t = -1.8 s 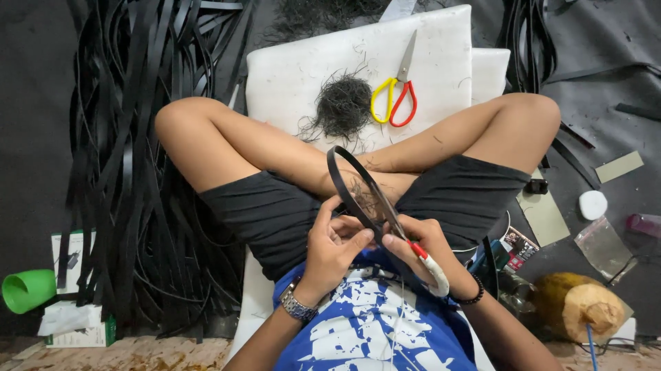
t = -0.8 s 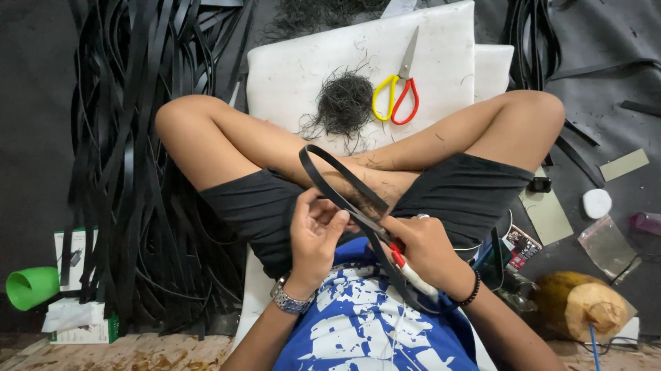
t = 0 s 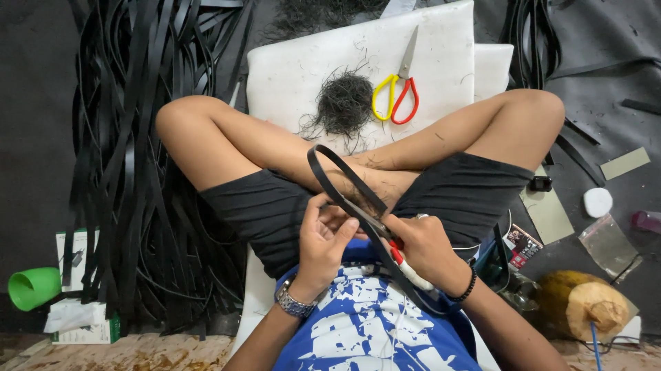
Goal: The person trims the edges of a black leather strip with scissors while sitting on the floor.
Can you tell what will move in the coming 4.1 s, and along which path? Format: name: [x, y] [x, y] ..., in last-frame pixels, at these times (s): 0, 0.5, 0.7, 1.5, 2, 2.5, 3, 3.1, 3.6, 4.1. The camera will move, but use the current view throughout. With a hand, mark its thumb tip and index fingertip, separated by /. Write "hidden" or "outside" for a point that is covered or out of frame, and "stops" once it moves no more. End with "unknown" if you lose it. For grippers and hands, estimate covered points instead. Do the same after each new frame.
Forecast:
black leather strip: [339, 200] [349, 204] [343, 206] [334, 199] [340, 200] [351, 206] [331, 204] [325, 202] [342, 206] [351, 212]
scissors with red and white handles: [393, 248] [406, 246] [403, 251] [389, 248] [390, 247] [409, 243] [411, 239] [407, 246] [388, 245] [391, 247]
left hand: [354, 220]/[338, 194] [357, 221]/[342, 194] [338, 206]/[331, 184] [348, 214]/[334, 192] [358, 219]/[341, 197] [360, 222]/[347, 199] [309, 191]/[306, 181] [300, 188]/[298, 180] [341, 210]/[338, 208] [349, 215]/[347, 212]

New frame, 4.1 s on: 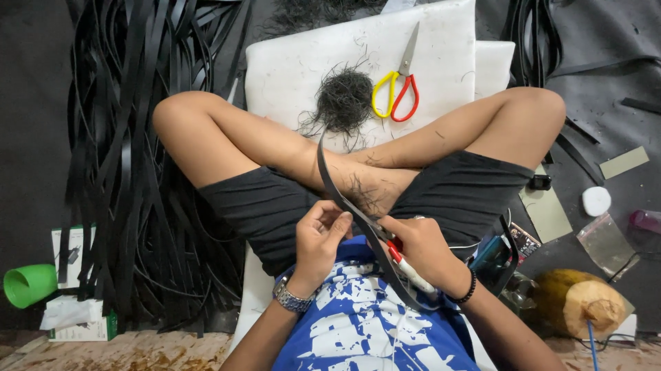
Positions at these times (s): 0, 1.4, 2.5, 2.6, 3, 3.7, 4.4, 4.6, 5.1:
black leather strip: [351, 211] [339, 205] [349, 215] [349, 215] [360, 222] [347, 211] [361, 230] [364, 233] [365, 234]
scissors with red and white handles: [391, 246] [406, 228] [390, 246] [390, 247] [389, 244] [397, 247] [389, 250] stops
left hand: [349, 215]/[348, 211] [320, 187]/[317, 180] [345, 204]/[338, 205] [344, 205]/[337, 204] [356, 212]/[341, 184] [332, 197]/[318, 175] [337, 206]/[319, 185] [339, 207]/[321, 187] [342, 209]/[322, 188]
right hand: [377, 246]/[386, 243] [381, 220]/[384, 218] [375, 241]/[385, 238] [380, 240]/[386, 239] [376, 234]/[387, 236] [367, 238]/[376, 243] [371, 245]/[383, 241] stops

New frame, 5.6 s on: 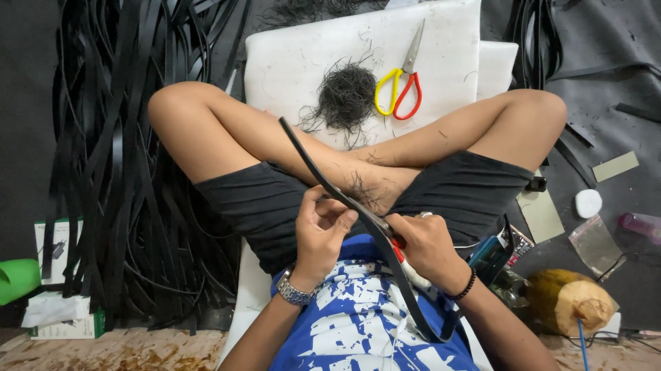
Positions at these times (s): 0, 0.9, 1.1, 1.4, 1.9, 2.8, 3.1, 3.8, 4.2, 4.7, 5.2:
black leather strip: [378, 238] [382, 242] [384, 244] [386, 248] [389, 254] [397, 263] [398, 266] [400, 271] [400, 273] [400, 280] [405, 288]
scissors with red and white handles: [396, 246] [400, 248] [399, 248] [397, 250] [398, 248] [400, 246] [400, 246] [399, 245] [404, 240] [411, 243] [398, 246]
left hand: [353, 211]/[334, 188] [343, 196]/[335, 180] [347, 200]/[337, 185] [346, 201]/[336, 188] [348, 204]/[340, 192] [361, 213]/[343, 187] [366, 215]/[350, 187] [370, 220]/[354, 188] [369, 220]/[354, 188] [345, 197]/[334, 173] [350, 203]/[335, 183]
right hand: [387, 232]/[393, 238] [384, 243]/[395, 240] [379, 243]/[392, 237] [379, 247]/[390, 240] [379, 242]/[386, 232] [387, 235]/[395, 235] [384, 238]/[394, 237] [388, 235]/[392, 235] [386, 223]/[393, 223] [379, 233]/[386, 238] [380, 237]/[389, 232]

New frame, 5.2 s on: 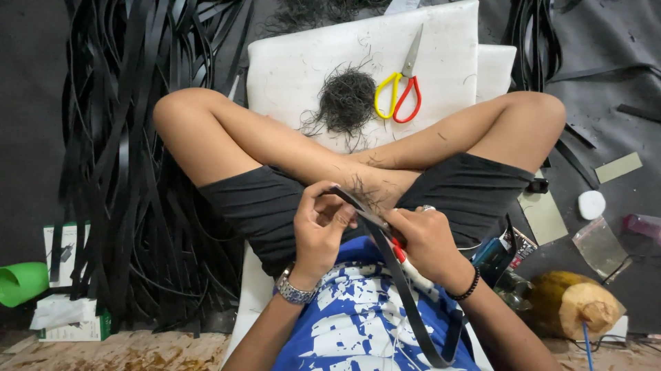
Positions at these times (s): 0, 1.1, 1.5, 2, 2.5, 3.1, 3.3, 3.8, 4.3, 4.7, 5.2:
black leather strip: [404, 289] [407, 297] [408, 297] [404, 291] [400, 285] [387, 262] [377, 236] [360, 205] [358, 205] [363, 206] [373, 204]
scissors with red and white handles: [397, 246] [398, 240] [400, 241] [415, 215] [453, 206] [461, 199] stops
left hand: [349, 205]/[335, 185] [366, 216]/[357, 190] [365, 216]/[358, 188] [352, 208]/[339, 179] [337, 200]/[324, 174] [317, 182]/[300, 158] [296, 174]/[279, 155] [272, 184]/[265, 174] [270, 181]/[267, 192] [275, 181]/[267, 179] [273, 199]/[275, 200]
right hand: [379, 238]/[389, 233] [384, 230]/[393, 228] [386, 232]/[397, 232] [404, 222]/[412, 200] [446, 220]/[455, 191] [384, 274]/[389, 299] [398, 262]/[387, 270] [438, 234]/[427, 220] [438, 223]/[455, 263] [446, 238]/[438, 246] [477, 212]/[478, 210]

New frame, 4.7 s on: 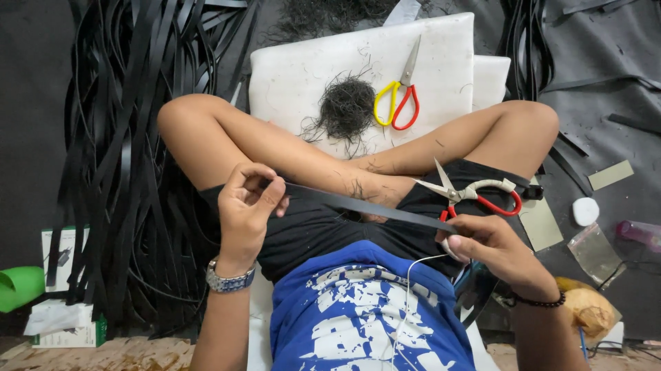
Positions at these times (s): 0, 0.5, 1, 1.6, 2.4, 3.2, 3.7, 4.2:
black leather strip: [367, 207] [377, 204] [400, 209] [374, 182] [357, 138] [337, 86] [356, 104] [344, 102]
left hand: [281, 181]/[273, 179] [280, 198]/[282, 198] [296, 232]/[291, 225] [294, 169]/[299, 164] [335, 78]/[338, 66] [294, 0]/[311, 35] [334, 175]/[339, 176] [339, 200]/[332, 174]
right hand: [448, 239]/[440, 247] [477, 213]/[479, 211] [521, 191]/[502, 178] [417, 228]/[411, 223] [379, 203]/[376, 235] [374, 210]/[371, 228] [358, 230]/[354, 233] [420, 209]/[422, 191]

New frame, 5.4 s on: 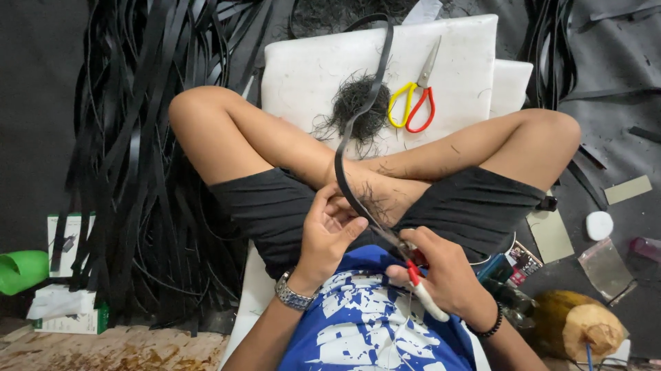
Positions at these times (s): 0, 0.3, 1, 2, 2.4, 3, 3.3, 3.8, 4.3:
black leather strip: [366, 107] [366, 108] [370, 107] [376, 109] [379, 111] [375, 120] [363, 120] [364, 125] [367, 130]
scissors with red and white handles: [410, 264] [404, 265] [406, 266] [411, 272] [416, 272] [410, 276] [412, 280] stops
left hand: [363, 221]/[346, 185] [364, 220]/[346, 185] [366, 222]/[349, 186] [366, 228]/[350, 189] [378, 232]/[362, 191] [378, 237]/[365, 197] [358, 214]/[357, 187] [371, 234]/[363, 205] [362, 221]/[363, 205]
right hand: [388, 271]/[398, 243] [383, 270]/[391, 242] [384, 270]/[396, 252] [388, 270]/[409, 264] [393, 271]/[412, 266] [390, 266]/[409, 263] [395, 267]/[405, 261] [399, 268]/[400, 265] [391, 276]/[399, 265]

